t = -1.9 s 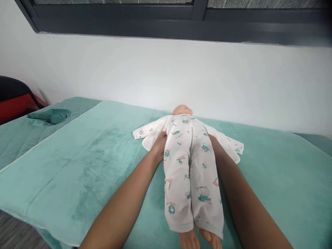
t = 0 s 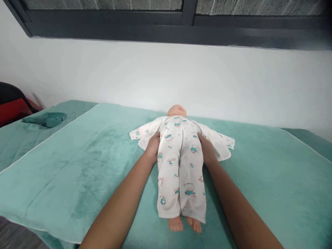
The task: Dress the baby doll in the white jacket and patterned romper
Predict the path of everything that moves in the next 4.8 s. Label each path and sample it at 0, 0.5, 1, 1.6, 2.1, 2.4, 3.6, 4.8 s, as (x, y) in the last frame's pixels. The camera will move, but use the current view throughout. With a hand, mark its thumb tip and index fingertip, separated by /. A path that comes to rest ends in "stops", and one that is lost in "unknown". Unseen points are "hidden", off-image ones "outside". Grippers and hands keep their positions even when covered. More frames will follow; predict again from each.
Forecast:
white patterned baby pants: (181, 165) (179, 176) (176, 186) (169, 220) (173, 205) (176, 197) (181, 180) (181, 182)
left hand: (169, 135)/(169, 135) (155, 160)/(157, 160) (169, 227)/(169, 210) (164, 234)/(167, 235) (178, 246)/(179, 230) (198, 234)/(198, 222) (160, 157)/(163, 151) (166, 160)/(170, 153)
right hand: (193, 141)/(190, 136) (204, 169)/(201, 167) (186, 229)/(178, 220) outside/(179, 248) (205, 235)/(208, 221) (206, 231)/(204, 224) (198, 164)/(194, 158) (195, 173)/(188, 173)

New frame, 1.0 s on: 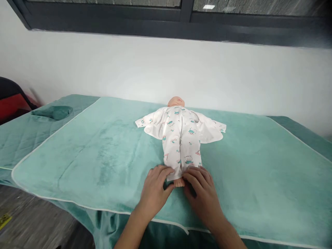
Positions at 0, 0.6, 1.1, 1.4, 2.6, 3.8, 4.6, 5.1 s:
white patterned baby pants: (182, 142) (180, 149) (181, 147) (182, 143) (183, 147) (182, 146) (181, 148) (179, 154)
left hand: (175, 185)/(174, 174) (172, 188)/(174, 187) (182, 192)/(183, 180) (196, 183)/(196, 176) (164, 139)/(166, 135) (169, 142)/(171, 136) (160, 151)/(164, 151) (149, 130)/(145, 130)
right hand: (187, 184)/(181, 177) (188, 192)/(183, 189) (201, 187)/(203, 178) (202, 183)/(201, 181) (195, 144)/(192, 139) (193, 149)/(188, 149) (196, 153)/(191, 155) (215, 134)/(220, 133)

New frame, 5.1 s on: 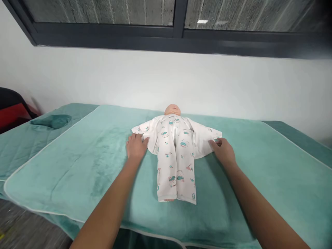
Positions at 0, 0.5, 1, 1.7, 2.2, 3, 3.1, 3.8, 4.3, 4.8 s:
white baby jacket: (153, 134) (171, 129) (175, 130) (174, 132) (173, 133) (169, 127) (168, 126) (171, 128) (172, 126) (173, 130)
left hand: (146, 138)/(142, 137) (142, 138)/(141, 139) (142, 137)/(140, 138) (142, 140)/(139, 133) (142, 138)/(141, 136) (162, 140)/(167, 140) (165, 135)/(171, 136) (176, 143)/(184, 147) (175, 146)/(181, 149) (168, 113)/(171, 113)
right hand: (211, 141)/(216, 139) (181, 128)/(177, 124) (186, 145)/(181, 145) (194, 152)/(192, 151) (194, 154)/(197, 161) (156, 123)/(163, 125) (159, 119)/(164, 121) (170, 117)/(170, 121) (179, 118)/(180, 121) (174, 116)/(177, 118)

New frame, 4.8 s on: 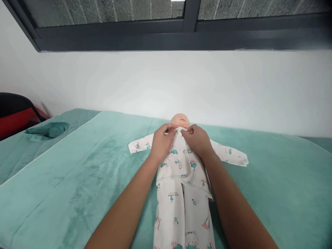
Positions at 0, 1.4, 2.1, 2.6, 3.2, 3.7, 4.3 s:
left hand: (175, 130)/(179, 130) (183, 131)/(183, 124) (176, 132)/(181, 130) (177, 141)/(181, 139) (184, 137)/(182, 141) (179, 136)/(179, 139) (183, 136)/(183, 142)
right hand: (183, 132)/(188, 134) (182, 134)/(183, 128) (187, 133)/(184, 132) (186, 142)/(186, 141) (186, 143)/(187, 147) (187, 143)/(188, 147) (188, 140)/(187, 139)

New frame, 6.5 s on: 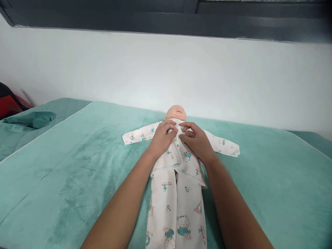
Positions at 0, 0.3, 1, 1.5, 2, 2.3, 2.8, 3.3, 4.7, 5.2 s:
white baby jacket: (177, 149) (177, 149) (175, 145) (177, 148) (176, 148) (177, 149) (177, 148) (178, 148) (176, 153) (179, 162)
left hand: (176, 130)/(177, 132) (172, 131)/(180, 130) (173, 141)/(174, 144) (177, 144)/(176, 147) (179, 144)/(178, 146) (181, 145)/(179, 147) (182, 148)/(178, 144) (180, 147)/(175, 141) (156, 164)/(159, 161) (147, 178)/(149, 179)
right hand: (182, 137)/(180, 127) (184, 135)/(182, 128) (176, 152)/(181, 153) (183, 146)/(184, 151) (182, 145)/(181, 149) (185, 144)/(183, 148) (179, 152)/(181, 148) (178, 151)/(182, 149) (177, 167)/(176, 171) (203, 192)/(201, 182)

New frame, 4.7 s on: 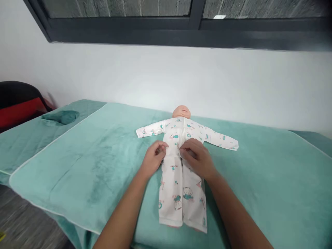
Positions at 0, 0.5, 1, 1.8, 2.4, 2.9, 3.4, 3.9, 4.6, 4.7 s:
white patterned baby pants: (182, 188) (182, 188) (182, 189) (187, 194) (183, 192) stops
white baby jacket: (182, 136) (184, 144) (185, 146) (185, 146) (185, 146) (183, 139) stops
left hand: (165, 150)/(167, 148) (158, 161)/(160, 162) (172, 224)/(173, 205) (168, 232)/(177, 233) (152, 198)/(156, 196) (140, 138)/(141, 130) (134, 131)/(137, 125) (143, 135)/(141, 125) unknown
right hand: (182, 151)/(182, 154) (203, 171)/(201, 166) (195, 242)/(201, 225) outside (227, 221)/(225, 225) (226, 147)/(231, 140) (236, 146)/(232, 139) (228, 146)/(222, 135) (223, 145)/(232, 138) (223, 145)/(231, 138)

